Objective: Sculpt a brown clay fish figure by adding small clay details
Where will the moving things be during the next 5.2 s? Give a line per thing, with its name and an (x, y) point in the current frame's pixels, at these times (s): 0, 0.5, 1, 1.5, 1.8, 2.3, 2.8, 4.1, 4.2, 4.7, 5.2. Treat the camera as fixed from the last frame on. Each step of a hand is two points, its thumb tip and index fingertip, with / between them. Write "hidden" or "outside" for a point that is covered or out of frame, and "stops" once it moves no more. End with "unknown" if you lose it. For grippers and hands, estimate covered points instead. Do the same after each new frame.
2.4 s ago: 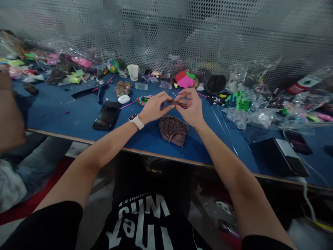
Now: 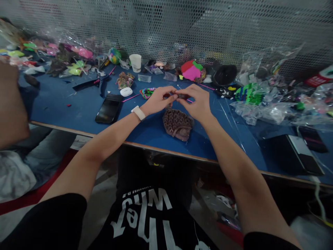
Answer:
brown textured clay fish: (177, 124) (177, 124) (177, 124) (176, 123) (176, 122) (176, 105) (176, 104) (179, 96) (178, 96) (177, 105) (176, 113)
small brown clay piece: (177, 95) (195, 90) (196, 90) (200, 81) (200, 81) (200, 81) (202, 82) (201, 83) (201, 83) (198, 88) (192, 93)
left hand: (181, 95)/(177, 99) (179, 112)/(182, 100) (182, 106)/(180, 110) (180, 109)/(174, 106) (181, 107)/(174, 107) (176, 91)/(168, 95) (174, 90)/(167, 95) (171, 95)/(168, 92) (170, 96)/(168, 91) (173, 91)/(165, 98) (172, 96)/(173, 102)
right hand: (175, 99)/(173, 94) (187, 88)/(184, 89) (189, 86)/(184, 88) (197, 81)/(198, 98) (201, 79)/(192, 89) (200, 79)/(189, 96) (198, 81)/(192, 79) unknown

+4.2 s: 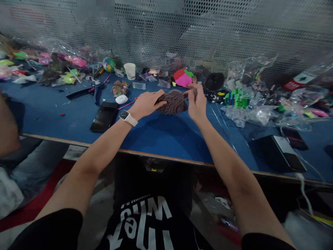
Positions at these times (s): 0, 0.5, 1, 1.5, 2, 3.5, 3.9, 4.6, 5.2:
brown textured clay fish: (172, 103) (172, 112) (172, 120) stops
small brown clay piece: (193, 90) (190, 95) (185, 99) (181, 100) (179, 104) (181, 105) (184, 101) (182, 103) (179, 104)
left hand: (164, 102)/(163, 98) (167, 99)/(160, 104) (167, 103)/(167, 108) (166, 101)/(165, 105) (169, 103)/(170, 103) (172, 106)/(175, 103) (172, 104)/(175, 97) (165, 104)/(176, 96) (170, 104)/(176, 94)
right hand: (192, 89)/(185, 86) (184, 92)/(180, 97) (182, 99)/(180, 102) (175, 101)/(174, 94) (172, 105)/(173, 104) (170, 106)/(172, 107) (174, 101)/(177, 103) (172, 104)/(174, 101) (172, 106)/(170, 103)

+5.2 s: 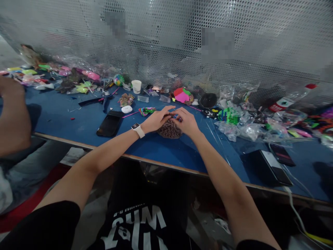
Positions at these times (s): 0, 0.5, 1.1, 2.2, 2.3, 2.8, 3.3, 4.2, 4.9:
small brown clay piece: (177, 117) (183, 110) (179, 117) (177, 118) (177, 118) (177, 119) hidden hidden (176, 118)
left hand: (169, 116)/(175, 108) (169, 112)/(174, 111) (165, 111)/(167, 111) (166, 112)/(165, 117) (166, 111)/(167, 114) (164, 109)/(167, 112) (165, 112)/(167, 114) (169, 120)/(170, 115) (167, 118)/(170, 115)
right hand: (171, 118)/(169, 115) (178, 109)/(177, 110) (175, 115)/(170, 115) (168, 117)/(171, 118) (168, 117)/(171, 119) (173, 111)/(174, 118) (180, 110)/(182, 122) (169, 116)/(169, 101) (167, 117)/(166, 112)

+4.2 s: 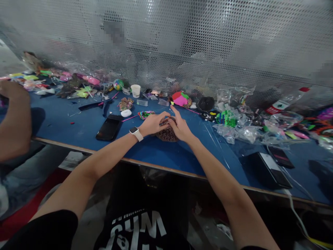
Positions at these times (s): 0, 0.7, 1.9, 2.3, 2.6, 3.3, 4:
right hand: (168, 119)/(167, 105) (166, 121)/(165, 115) (166, 123)/(169, 113) (167, 120)/(168, 114) (166, 122)/(168, 113) (167, 122)/(167, 113) (170, 117)/(171, 112)

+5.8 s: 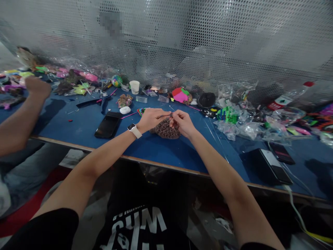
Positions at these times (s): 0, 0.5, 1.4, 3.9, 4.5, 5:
small brown clay piece: hidden (174, 117) hidden (183, 113) (181, 120) (180, 127)
right hand: (172, 113)/(173, 117) (174, 109)/(170, 117) (171, 110)/(170, 117) (177, 113)/(174, 111) (170, 123)/(168, 124) (166, 124)/(169, 127)

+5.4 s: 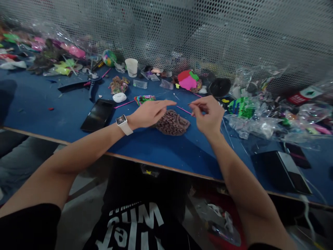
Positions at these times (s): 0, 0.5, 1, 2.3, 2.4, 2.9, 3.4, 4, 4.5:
small brown clay piece: (202, 109) (186, 120) (210, 101) (195, 116) (196, 116) (195, 117) (194, 117) (194, 115) (194, 113)
left hand: (164, 109)/(175, 104) (167, 119)/(180, 101) (166, 110)/(177, 102) (159, 107)/(162, 112) (159, 108)/(162, 112) (159, 108)/(162, 113) (158, 111)/(160, 109) (156, 112)/(157, 111) (159, 111)/(158, 112)
right hand: (190, 103)/(190, 107) (174, 116)/(171, 114) (200, 98)/(199, 98) (185, 119)/(183, 120) (185, 118)/(184, 121) (184, 120)/(183, 123) (185, 119)/(182, 120) (185, 117)/(182, 118) (188, 113)/(188, 116)

